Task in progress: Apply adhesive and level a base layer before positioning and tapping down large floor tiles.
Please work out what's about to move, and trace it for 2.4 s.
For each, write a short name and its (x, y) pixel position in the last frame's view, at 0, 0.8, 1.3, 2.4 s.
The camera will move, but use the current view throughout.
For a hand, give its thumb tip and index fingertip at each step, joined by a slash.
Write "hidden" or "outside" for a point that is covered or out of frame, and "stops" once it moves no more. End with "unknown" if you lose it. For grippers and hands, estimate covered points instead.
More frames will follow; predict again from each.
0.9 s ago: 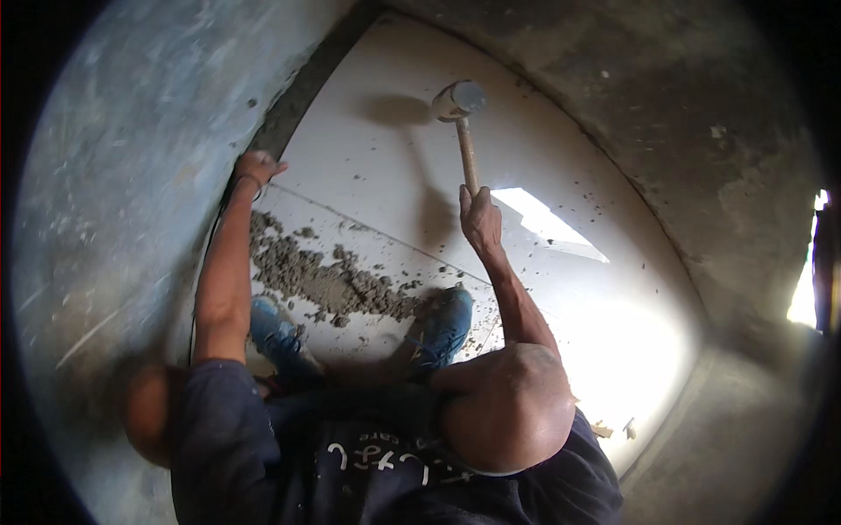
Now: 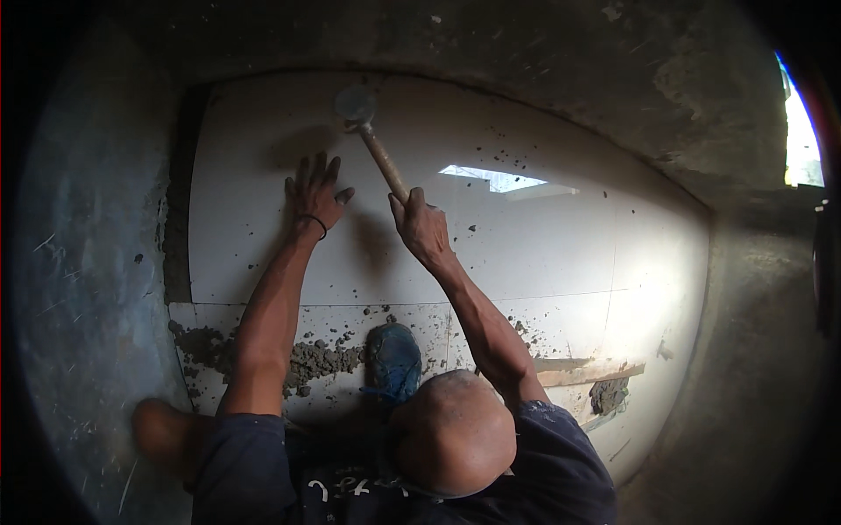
rubber mallet with wooden handle: (369, 139) (421, 190) (412, 223) (407, 227)
left hand: (348, 192)/(334, 159) (345, 192)/(334, 159) (343, 190)/(332, 158) (355, 231)/(347, 203)
right hand: (394, 201)/(414, 201) (431, 247)/(447, 252) (425, 283)/(441, 285) (417, 279)/(430, 273)

